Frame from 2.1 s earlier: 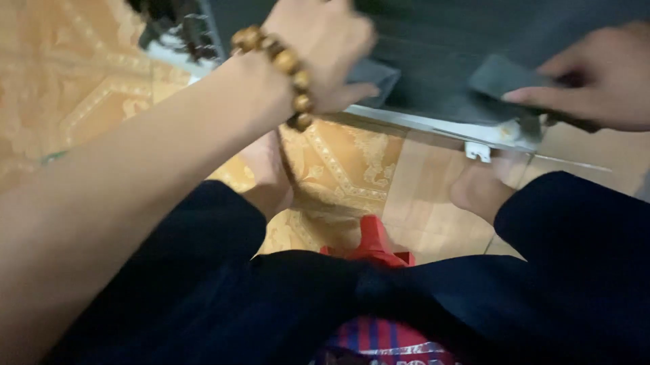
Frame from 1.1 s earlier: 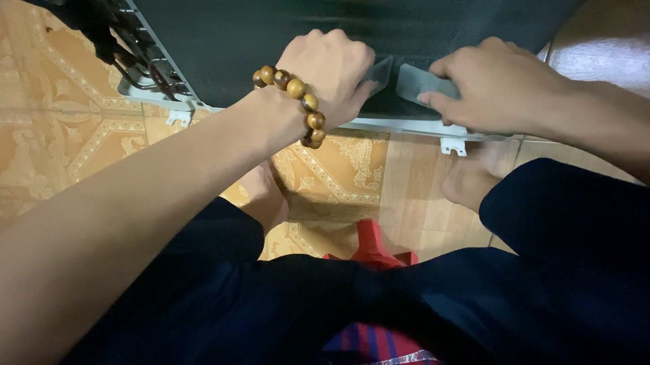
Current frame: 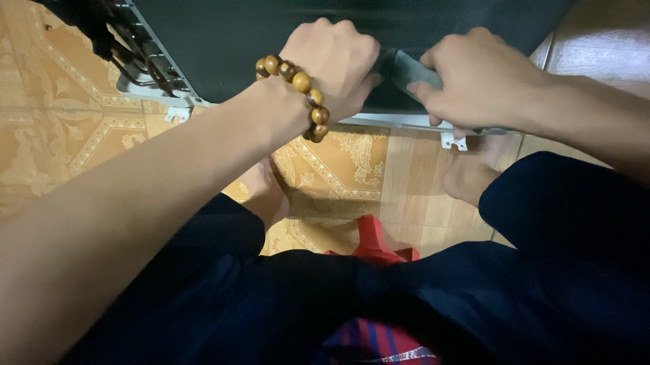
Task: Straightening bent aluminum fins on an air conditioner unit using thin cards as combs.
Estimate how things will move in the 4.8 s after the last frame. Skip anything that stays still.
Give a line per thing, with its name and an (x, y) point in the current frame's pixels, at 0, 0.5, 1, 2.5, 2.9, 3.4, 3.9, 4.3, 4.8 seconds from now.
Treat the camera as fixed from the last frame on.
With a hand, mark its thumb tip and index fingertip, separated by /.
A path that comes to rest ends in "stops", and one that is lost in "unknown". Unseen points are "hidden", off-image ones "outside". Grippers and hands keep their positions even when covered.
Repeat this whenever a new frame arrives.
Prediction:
left hand: (379, 74)/(354, 67) (359, 78)/(355, 78) (354, 79)/(355, 80) (355, 89)/(368, 85) (353, 85)/(365, 81) (354, 86)/(366, 82) (357, 85)/(371, 80) (356, 83)/(369, 80) (355, 80)/(369, 82)
right hand: (411, 88)/(432, 113) (413, 89)/(430, 117) (408, 87)/(428, 110) (421, 99)/(425, 119) (421, 102)/(432, 116) (417, 91)/(435, 108) (425, 96)/(439, 109) (418, 98)/(436, 122) (425, 96)/(428, 123)

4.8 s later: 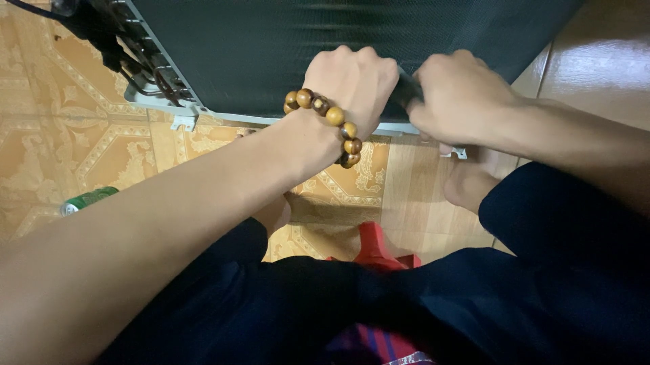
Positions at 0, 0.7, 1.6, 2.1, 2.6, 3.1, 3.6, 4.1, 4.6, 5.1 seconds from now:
thin dark gray card: hidden hidden (375, 102) (384, 98) (378, 109) (370, 110) (349, 115) (364, 100) (374, 107) (375, 108)
thin light gray card: (408, 89) (408, 105) (429, 100) (434, 99) (432, 112) (425, 115) (417, 111) (416, 104) (409, 109) (408, 110)
left hand: (357, 88)/(371, 90) (360, 87)/(374, 92) (359, 97)/(350, 105) (379, 105)/(355, 101) (390, 136)/(355, 102) (382, 116)/(333, 120) (353, 129)/(328, 127) (368, 104)/(339, 101) (376, 112)/(352, 108) (377, 112)/(352, 108)
right hand: (426, 105)/(429, 131) (412, 123)/(432, 134) (420, 110)/(447, 135) (432, 109)/(452, 121) (416, 136)/(458, 128) (430, 125)/(450, 134) (424, 116)/(438, 140) (401, 111)/(438, 134) (399, 118)/(439, 132) (398, 118)/(435, 127)

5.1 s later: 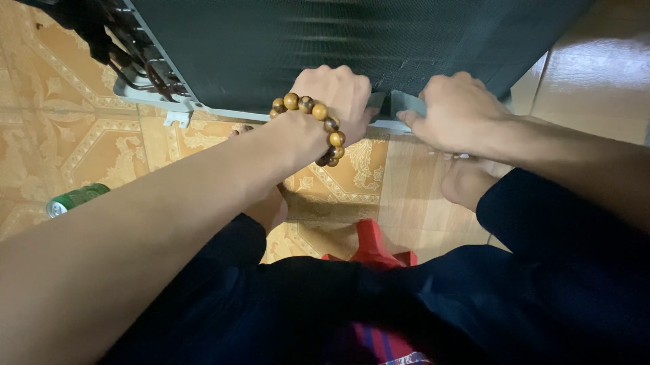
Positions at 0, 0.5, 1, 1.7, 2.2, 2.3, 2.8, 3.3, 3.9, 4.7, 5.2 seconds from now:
thin dark gray card: (375, 103) (375, 103) (374, 103) (374, 103) (375, 103) (374, 103) (372, 103) (369, 103) (369, 102) (365, 106) (361, 100)
thin light gray card: (408, 105) (409, 105) (410, 106) (410, 105) (410, 105) (410, 105) (406, 105) (401, 110) (402, 106) (395, 109) (396, 104)
left hand: (376, 108)/(350, 103) (375, 108)/(349, 106) (372, 107)/(349, 105) (373, 109)/(347, 106) (369, 107)/(350, 104) (369, 108)/(349, 105) (363, 108)/(345, 108) (370, 107)/(344, 108) (348, 107)/(343, 106) stops
right hand: (398, 114)/(435, 123) (398, 114)/(437, 123) (401, 115)/(435, 122) (401, 113)/(436, 122) (400, 114)/(436, 125) (400, 113)/(436, 124) (398, 115)/(433, 116) (396, 119)/(427, 117) (409, 111)/(431, 122) (398, 116)/(421, 130) (395, 126)/(409, 146)

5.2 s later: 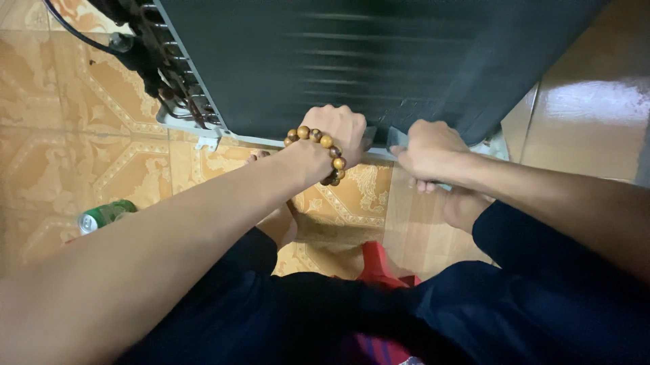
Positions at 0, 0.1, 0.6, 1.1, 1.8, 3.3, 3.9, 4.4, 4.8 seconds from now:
thin dark gray card: (368, 136) (367, 136) (374, 134) (367, 121) (408, 124) hidden (382, 52) outside outside
thin light gray card: (398, 140) (397, 145) (401, 155) (411, 146) (488, 123) (488, 69) (457, 43) outside outside
left hand: (354, 139)/(347, 141) (354, 140)/(345, 140) (373, 142)/(353, 136) (374, 129)/(349, 124) (415, 132)/(437, 82) (379, 90)/(437, 58) (398, 59)/(353, 54) (366, 4)/(316, 9) outside
right hand: (397, 159)/(410, 177) (397, 159)/(412, 178) (399, 160)/(418, 166) (401, 147)/(430, 152) (465, 128)/(494, 127) (468, 66)/(503, 70) (439, 32)/(474, 39) outside outside

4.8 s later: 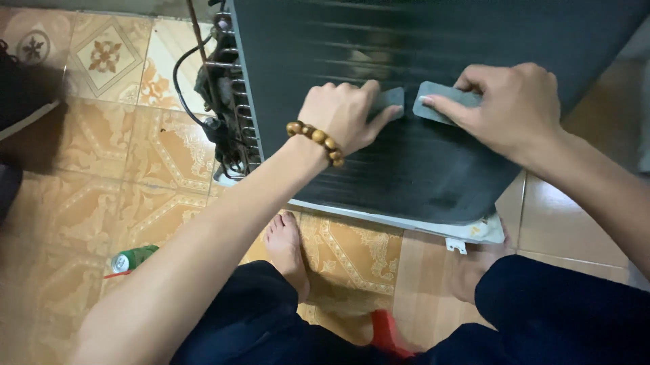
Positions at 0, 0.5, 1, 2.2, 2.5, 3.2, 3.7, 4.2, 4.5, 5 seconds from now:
thin dark gray card: (384, 103) (378, 87) stops
thin light gray card: (444, 104) (434, 91) stops
left hand: (396, 108)/(364, 103) (391, 93)/(361, 83) (391, 95)/(360, 88) (392, 96)/(362, 88) (392, 96)/(361, 89) (391, 97)/(362, 88) (392, 97)/(362, 88) (391, 97)/(361, 91) stops
right hand: (428, 99)/(457, 95) (418, 85)/(447, 78) (413, 83)/(444, 81) stops

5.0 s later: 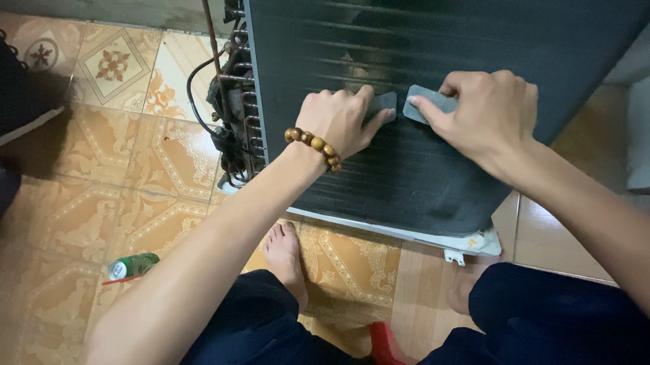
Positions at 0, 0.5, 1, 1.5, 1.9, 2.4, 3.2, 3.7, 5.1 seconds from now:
thin dark gray card: (380, 106) (379, 107) (385, 110) (387, 108) (389, 107) (388, 108) (390, 105) (392, 105) (397, 105)
thin light gray card: (431, 106) (428, 109) (427, 116) (425, 115) stops
left hand: (391, 112)/(361, 107) (391, 113)/(361, 106) (388, 119)/(366, 109) (389, 118)/(368, 106) (389, 118)/(370, 103) (388, 118)/(369, 102) (388, 115)/(370, 100) (387, 117)/(371, 102) (376, 113)/(373, 106)
right hand: (415, 98)/(443, 97) (413, 99)/(442, 100) (416, 104)/(442, 113) (414, 103)/(441, 112) (414, 103)/(441, 112) (413, 103)/(440, 113) (415, 103)/(442, 113) (413, 105)/(441, 117) (414, 108)/(437, 108)

